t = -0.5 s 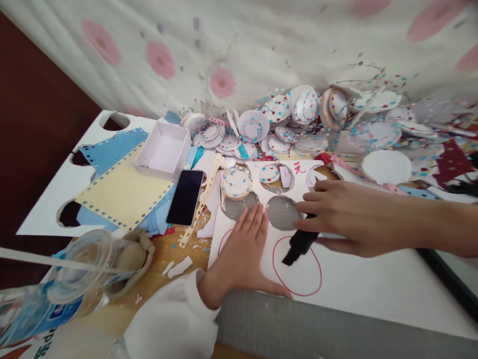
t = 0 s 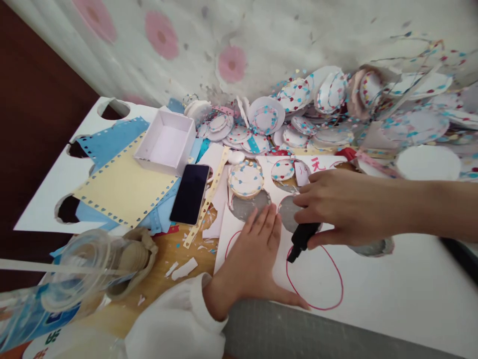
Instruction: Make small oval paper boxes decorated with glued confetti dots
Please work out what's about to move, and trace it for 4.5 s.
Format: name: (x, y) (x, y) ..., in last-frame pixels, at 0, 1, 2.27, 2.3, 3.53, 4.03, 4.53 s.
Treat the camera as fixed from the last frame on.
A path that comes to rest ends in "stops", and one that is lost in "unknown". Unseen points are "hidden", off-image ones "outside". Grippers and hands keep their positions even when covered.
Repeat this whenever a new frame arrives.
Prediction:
black utility knife: (304, 234) (299, 233) hidden hidden (339, 233) (341, 284) outside

